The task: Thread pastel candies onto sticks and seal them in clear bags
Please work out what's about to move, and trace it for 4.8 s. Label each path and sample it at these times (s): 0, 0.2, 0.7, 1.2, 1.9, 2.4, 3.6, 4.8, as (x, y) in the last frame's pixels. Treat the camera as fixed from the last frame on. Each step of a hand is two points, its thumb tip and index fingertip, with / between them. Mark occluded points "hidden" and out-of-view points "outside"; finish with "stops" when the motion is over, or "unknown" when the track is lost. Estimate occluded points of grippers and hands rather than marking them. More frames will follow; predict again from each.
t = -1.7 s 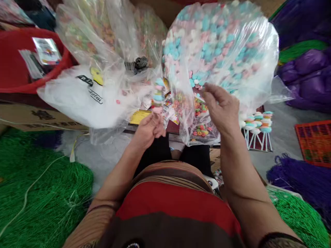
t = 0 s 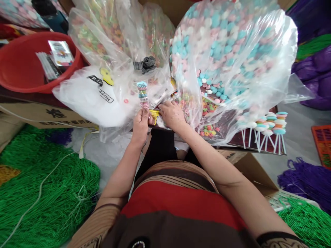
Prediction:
wrapped pastel candy skewer: (143, 95) (143, 95) (143, 93) (154, 86) (153, 90) (152, 89) (173, 96) (184, 98)
gold twist tie: hidden (157, 112) (169, 105) (166, 105) (164, 107) (165, 109) (167, 110) (180, 114)
left hand: (148, 106)/(149, 117) (147, 107)/(149, 117) (149, 106)/(151, 115) (156, 99)/(159, 107) (158, 99)/(159, 107) (157, 99)/(159, 108) (172, 108)/(169, 117) (178, 110)/(177, 123)
right hand: (162, 109)/(160, 110) (162, 108)/(160, 111) (178, 99)/(176, 104) (173, 105)/(171, 107) (168, 109)/(162, 102) (169, 107)/(164, 106) (175, 113)/(174, 117) (179, 113)/(178, 117)

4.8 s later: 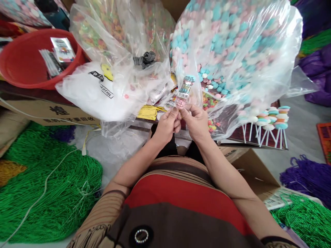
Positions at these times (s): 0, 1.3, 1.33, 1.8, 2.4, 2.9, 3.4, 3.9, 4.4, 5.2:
wrapped pastel candy skewer: (184, 92) (178, 96) (178, 102) (248, 180) hidden hidden hidden hidden hidden hidden
gold twist tie: (179, 108) (180, 120) (183, 121) hidden hidden hidden hidden hidden hidden hidden
small clear printed candy bag: hidden hidden hidden hidden (169, 92) (185, 94) (206, 114) (206, 120) (203, 120) (202, 113)
left hand: (178, 103)/(177, 117) (184, 110)/(180, 117) (186, 115)/(183, 119) (222, 162)/(240, 159) (172, 100)/(169, 100) (179, 100)/(177, 103) (199, 122)/(197, 116) (203, 121)/(191, 126) (201, 119)/(190, 125) (203, 106)/(189, 120)
right hand: (178, 107)/(178, 112) (182, 114)/(182, 119) (184, 115)/(184, 120) (237, 148)/(235, 151) (249, 170)/(249, 169) (239, 144)/(231, 142) (220, 114)/(218, 118) (216, 117)/(214, 120) (217, 118)/(212, 127) (305, 124)/(290, 121)

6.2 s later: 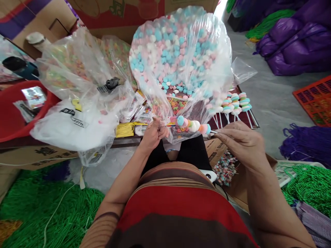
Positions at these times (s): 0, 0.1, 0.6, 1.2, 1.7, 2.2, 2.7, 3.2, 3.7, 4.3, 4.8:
small clear printed candy bag: (160, 121) (160, 122) (160, 122) (166, 128) (164, 123) (155, 119) (155, 120) (153, 116) (154, 117) (156, 118) (158, 115)
pastel candy skewer on white stick: (194, 126) (193, 127) (199, 127) (194, 131) (186, 127) (175, 127) (169, 128) (165, 125) (167, 122) (163, 124) (162, 120)
left hand: (156, 117)/(159, 131) (156, 117)/(159, 131) (154, 116)/(158, 131) (165, 122)/(163, 134) (151, 114)/(168, 127) (175, 124)/(173, 130) (157, 121)/(165, 117) (168, 116)/(170, 124) unknown
right hand: (215, 133)/(212, 134) (216, 133)/(213, 133) (222, 132)/(223, 132) (219, 134)/(219, 135) (206, 135)/(205, 139) (192, 138)/(190, 141) (186, 140)/(185, 141) (183, 139)/(180, 142) (182, 140)/(180, 148) (180, 139)/(179, 144) (176, 140)/(175, 143)

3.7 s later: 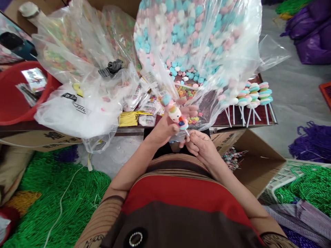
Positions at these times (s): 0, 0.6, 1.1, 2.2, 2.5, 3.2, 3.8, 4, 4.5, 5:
small clear printed candy bag: (160, 106) (162, 107) (164, 104) (166, 101) (183, 92) (185, 93) (174, 95) (174, 93) (177, 94) (173, 95)
pastel candy skewer on white stick: (174, 112) (169, 115) (169, 110) (169, 104) (183, 94) (186, 95) (176, 98) (176, 97) (179, 97) (175, 99)
right hand: (189, 133)/(186, 141) (187, 131)/(184, 137) (183, 133)/(181, 136) (182, 134)/(178, 134) (187, 130)/(186, 131) (185, 131)/(186, 131) (188, 127)/(185, 127) (187, 128)/(186, 127) (187, 129)/(186, 127) (188, 129)/(183, 120)

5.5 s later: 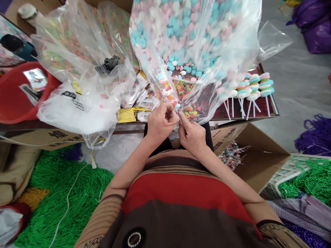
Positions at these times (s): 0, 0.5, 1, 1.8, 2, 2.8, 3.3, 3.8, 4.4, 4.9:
small clear printed candy bag: (167, 90) (165, 91) (169, 98) (158, 106) (160, 108) (164, 109) (163, 109) (165, 111) (169, 113) (184, 105)
pastel candy skewer on white stick: (169, 94) (166, 94) (169, 99) (159, 107) (161, 109) (165, 111) (164, 110) (166, 113) (169, 115) (184, 107)
left hand: (171, 112)/(171, 113) (171, 113)/(172, 114) (152, 93)/(163, 97) (157, 94)/(167, 101) (157, 94)/(169, 100) (161, 97)/(170, 103) (152, 91)/(167, 95) (161, 95)/(172, 103) (163, 97)/(173, 105) (186, 119)/(186, 105)
right hand: (180, 124)/(174, 112) (178, 125)/(172, 110) (181, 129)/(173, 116) (181, 122)/(178, 122) (176, 124)/(177, 124) (180, 124)/(180, 127) (175, 124)/(173, 122) (174, 127)/(172, 126) (180, 124)/(175, 125) (189, 114)/(185, 116)

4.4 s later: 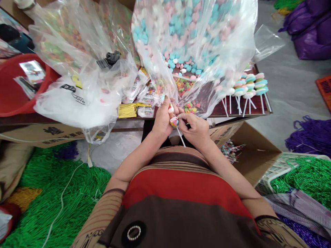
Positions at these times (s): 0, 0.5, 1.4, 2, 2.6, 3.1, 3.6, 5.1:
small clear printed candy bag: (170, 108) (185, 101) (182, 93) (183, 94) (183, 96) (186, 96) (187, 97) (194, 104)
pastel candy skewer on white stick: (171, 110) (185, 102) (182, 94) (183, 95) (183, 96) (186, 96) (187, 97) (194, 104)
left hand: (165, 91)/(174, 100) (186, 114)/(187, 100) unknown
right hand: (181, 119)/(176, 120) (189, 109)/(186, 111) (183, 111)/(181, 110) (184, 111)/(181, 111) (183, 113)/(182, 115) (183, 112)/(184, 114) (189, 99)/(187, 95) (194, 98)/(192, 99)

